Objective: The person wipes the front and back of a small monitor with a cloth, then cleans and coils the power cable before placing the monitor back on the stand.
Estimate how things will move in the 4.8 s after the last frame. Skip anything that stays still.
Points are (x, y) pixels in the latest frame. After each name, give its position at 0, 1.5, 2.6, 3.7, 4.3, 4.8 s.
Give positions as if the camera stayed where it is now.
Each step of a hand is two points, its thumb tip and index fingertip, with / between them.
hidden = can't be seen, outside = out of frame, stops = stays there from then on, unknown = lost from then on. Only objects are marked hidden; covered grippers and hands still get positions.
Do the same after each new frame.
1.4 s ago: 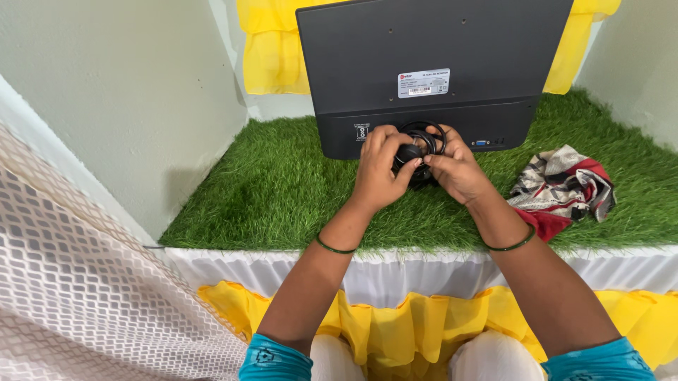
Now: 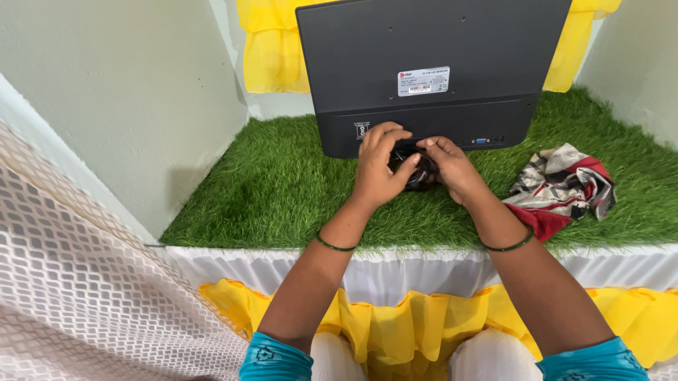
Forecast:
black computer monitor: (429, 69) (423, 73) (396, 89) (483, 72) (472, 62) (447, 53)
coiled black power cable: (417, 167) (425, 174) (428, 172) (449, 165) (463, 157) (458, 144)
left hand: (416, 159)/(407, 136) (328, 106)/(328, 119) (386, 141)/(384, 102) (392, 79)/(390, 82) (364, 72)/(365, 80) (360, 89)/(350, 86)
right hand: (428, 142)/(419, 146) (475, 132)/(517, 121) (438, 114)/(434, 103) (497, 135)/(501, 118) (534, 114)/(537, 100) (520, 96)/(537, 84)

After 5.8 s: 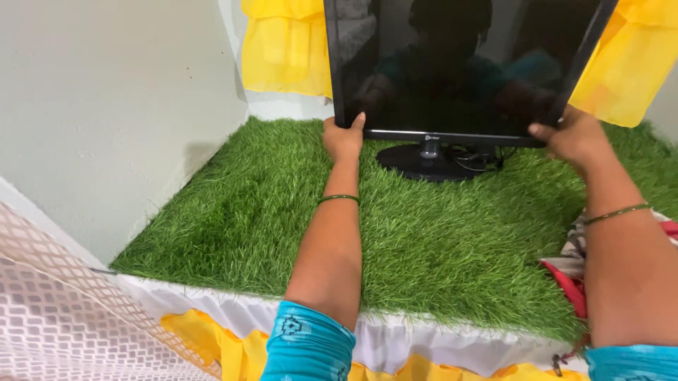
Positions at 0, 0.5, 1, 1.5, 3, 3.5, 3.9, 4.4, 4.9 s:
black computer monitor: (456, 55) (458, 61) (466, 68) (464, 64) (467, 70) (473, 65) stops
red, white and black patterned cloth: (572, 265) (572, 265) (572, 265) (572, 265) (572, 265) (619, 276) (442, 114) (416, 143) (412, 144)
left hand: (363, 115)/(343, 119) (365, 120)/(351, 119) (373, 121)/(363, 121) (388, 114)/(377, 99) (411, 176)/(420, 168) (420, 174)/(408, 167) (415, 172)/(408, 165) (413, 177)/(403, 169) (365, 120)/(344, 103)
right hand: (534, 127)/(543, 120) (533, 129)/(548, 117) (539, 131)/(555, 115) (536, 128)/(563, 119) (479, 171)/(482, 152) (627, 240)/(624, 215) (516, 95)/(505, 70) (444, 160)/(441, 147) (433, 175)/(422, 143)

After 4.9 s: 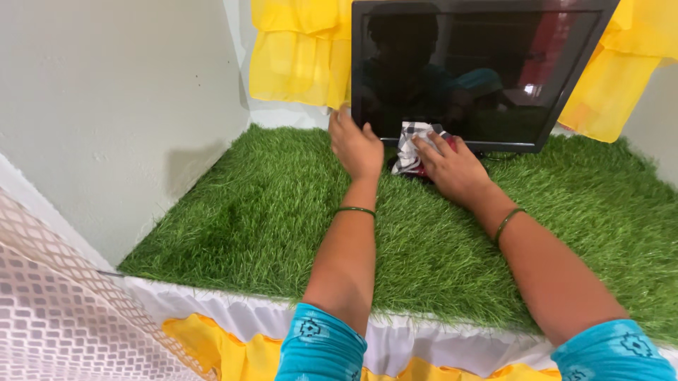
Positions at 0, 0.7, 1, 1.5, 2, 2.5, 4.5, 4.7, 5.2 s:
red, white and black patterned cloth: (418, 148) (425, 151) (470, 164) (431, 156) (457, 164) (432, 155) outside outside outside
left hand: (367, 124)/(347, 106) (357, 124)/(352, 118) (372, 116)/(367, 120) (423, 143)/(404, 148) (425, 141)/(407, 160) (422, 138)/(416, 150) outside outside outside
right hand: (432, 178)/(421, 147) (435, 159)/(431, 138) (483, 167)/(487, 160) (419, 184)/(411, 169) (456, 168)/(468, 170) (412, 185)/(411, 166) outside outside outside

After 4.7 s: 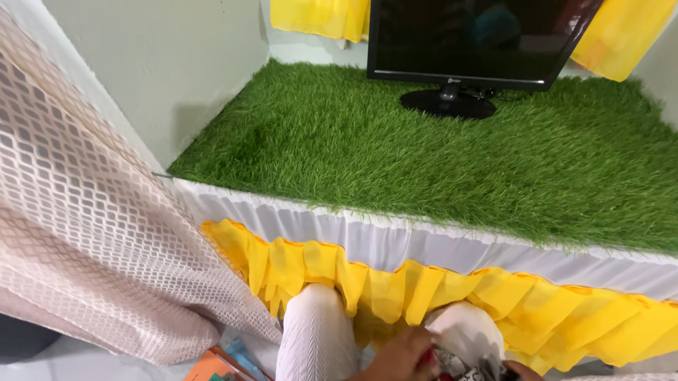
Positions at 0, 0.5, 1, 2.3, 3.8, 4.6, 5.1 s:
red, white and black patterned cloth: (461, 368) (452, 364) (430, 351) hidden (416, 373) stops
brown cup of pens: hidden hidden hidden outside outside outside (236, 321)
left hand: (430, 365)/(432, 341) (430, 380)/(441, 370) (403, 370)/(406, 345) outside outside outside (209, 319)/(219, 306)
right hand: (481, 375)/(488, 368) (453, 376)/(460, 370) (427, 352)/(426, 330) outside outside outside (251, 361)/(230, 292)

